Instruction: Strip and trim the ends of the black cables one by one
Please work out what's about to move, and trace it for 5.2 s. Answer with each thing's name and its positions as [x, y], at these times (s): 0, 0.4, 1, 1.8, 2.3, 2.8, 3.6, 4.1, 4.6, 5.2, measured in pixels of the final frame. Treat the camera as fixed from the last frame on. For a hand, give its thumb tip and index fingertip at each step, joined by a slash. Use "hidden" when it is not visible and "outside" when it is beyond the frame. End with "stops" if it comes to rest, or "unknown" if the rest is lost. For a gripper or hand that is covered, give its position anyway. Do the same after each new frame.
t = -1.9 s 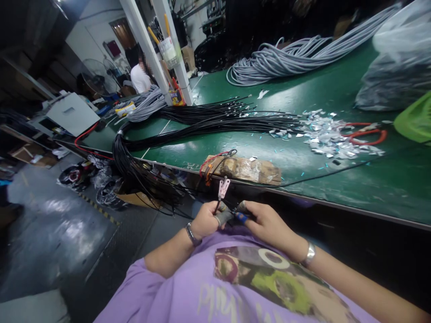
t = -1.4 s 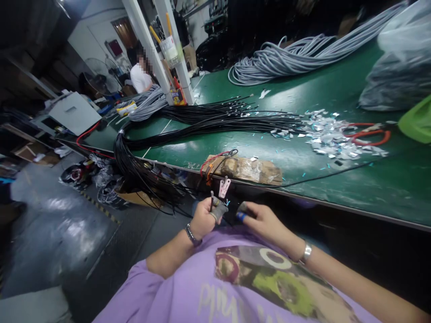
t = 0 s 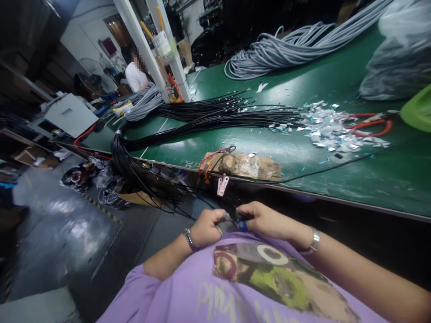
black cable with stripped ends: [225, 218] [204, 211] [210, 208] [208, 209] [212, 209] [207, 208] [211, 212] [210, 212] [221, 219] [220, 215]
left hand: [239, 225]/[225, 225] [223, 212]/[212, 217] [231, 207]/[220, 215] [227, 211]/[217, 217] [232, 217]/[220, 221] [228, 211]/[217, 218] [232, 218]/[221, 221] [230, 219]/[218, 223] [235, 231]/[223, 230] [229, 222]/[223, 220]
right hand: [240, 225]/[244, 229] [232, 213]/[242, 220] [241, 220]/[238, 224] [222, 218]/[235, 218] [226, 223]/[235, 223] [250, 211]/[248, 214] [226, 214]/[232, 215] [228, 217]/[229, 214] [232, 220]/[232, 217] [225, 219]/[226, 213]

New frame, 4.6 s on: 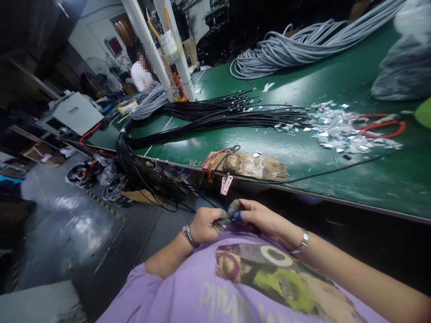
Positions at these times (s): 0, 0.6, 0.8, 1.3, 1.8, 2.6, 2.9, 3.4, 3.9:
black cable with stripped ends: [224, 218] [223, 213] [221, 211] [217, 207] [218, 208] [217, 206] [220, 209] [219, 211] [208, 211]
left hand: [238, 230]/[225, 229] [232, 221]/[226, 219] [231, 210]/[221, 216] [229, 205]/[219, 212] [231, 208]/[220, 214] [230, 206]/[219, 213] [232, 214]/[226, 215] [227, 211]/[224, 220] [225, 206]/[220, 214]
right hand: [235, 219]/[235, 216] [228, 218]/[229, 212] [231, 210]/[228, 202] [238, 213]/[232, 214] [236, 213]/[235, 219] [234, 212]/[236, 222] [228, 203]/[234, 215] [225, 212]/[228, 221] [239, 214]/[227, 204]

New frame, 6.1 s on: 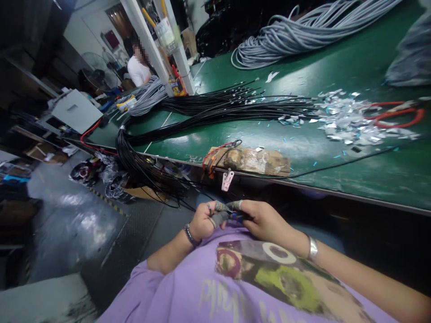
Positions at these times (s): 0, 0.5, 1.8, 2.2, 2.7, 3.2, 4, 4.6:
black cable with stripped ends: [215, 212] [216, 212] [220, 208] [222, 207] [219, 207] [209, 204] [215, 210] [215, 210]
left hand: [232, 213]/[226, 221] [232, 214]/[226, 221] [226, 209]/[226, 210] [222, 216]/[222, 214] [228, 210]/[225, 212] [226, 203]/[219, 211] [238, 217]/[226, 221] [237, 217]/[226, 219]
right hand: [249, 222]/[232, 219] [245, 221]/[234, 220] [236, 211]/[234, 218] [233, 210]/[233, 220] [235, 209]/[238, 220] [235, 210]/[233, 218] [227, 209]/[235, 213] [227, 212]/[232, 214]

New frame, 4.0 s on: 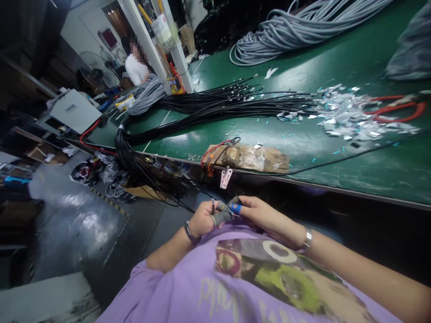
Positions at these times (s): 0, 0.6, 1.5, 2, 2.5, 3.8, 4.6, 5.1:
black cable with stripped ends: [213, 208] [214, 208] [213, 203] [219, 205] [223, 208] [224, 205] [224, 202] [225, 207]
left hand: [236, 214]/[225, 218] [236, 215]/[225, 217] [232, 203]/[224, 210] [229, 208]/[225, 212] [229, 215]/[224, 217] [234, 210]/[225, 213] [244, 217]/[230, 214] [245, 222]/[229, 218]
right hand: [226, 206]/[234, 211] [226, 209]/[231, 211] [232, 206]/[227, 194] [244, 210]/[236, 208] [244, 213]/[243, 218] [243, 211]/[242, 211] [241, 193]/[242, 198] [235, 209]/[242, 215]

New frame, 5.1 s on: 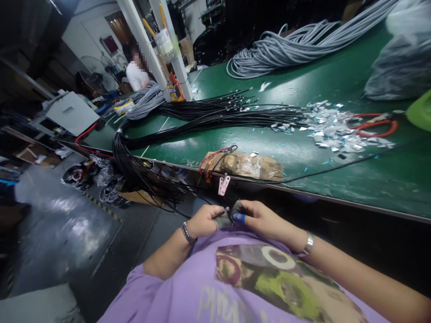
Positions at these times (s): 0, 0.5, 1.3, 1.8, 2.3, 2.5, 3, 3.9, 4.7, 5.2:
black cable with stripped ends: [223, 214] [219, 210] [209, 209] [216, 212] [216, 211] [216, 211] [214, 211] [218, 211] [217, 210] [206, 203]
left hand: [244, 229]/[227, 225] [238, 227]/[225, 222] [230, 219]/[216, 222] [240, 221]/[222, 223] [237, 219]/[220, 221] [238, 219]/[221, 221] [236, 217]/[220, 220] [237, 221]/[222, 222] [237, 217]/[222, 220] [223, 203]/[217, 210]
right hand: [233, 216]/[240, 222] [236, 216]/[238, 222] [241, 199]/[251, 207] [232, 205]/[237, 215] [232, 210]/[234, 216] [232, 208]/[237, 216] [231, 208]/[235, 215] [230, 210]/[236, 220] [235, 209]/[230, 198] [233, 219]/[234, 221]

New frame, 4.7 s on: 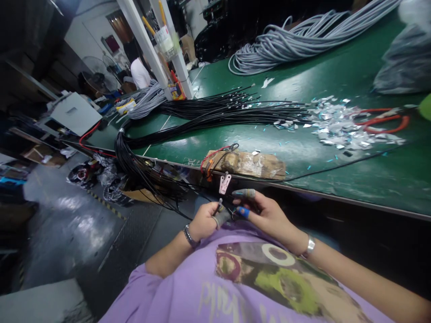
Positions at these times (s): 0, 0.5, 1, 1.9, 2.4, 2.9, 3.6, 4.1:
black cable with stripped ends: [218, 208] [207, 201] [206, 202] [213, 206] [214, 208] [217, 208] [220, 210] [220, 211]
left hand: [238, 216]/[223, 219] [224, 202]/[218, 208] [222, 203]/[217, 209] [231, 206]/[222, 211] [232, 207]/[223, 212] [229, 208]/[225, 210] [226, 211]/[226, 214] [234, 215]/[224, 216]
right hand: [235, 207]/[231, 197] [233, 217]/[235, 219] [228, 206]/[231, 209] [232, 205]/[235, 196] [232, 206]/[235, 196] [229, 212]/[231, 200] [235, 196]/[235, 193] [231, 213]/[237, 218]

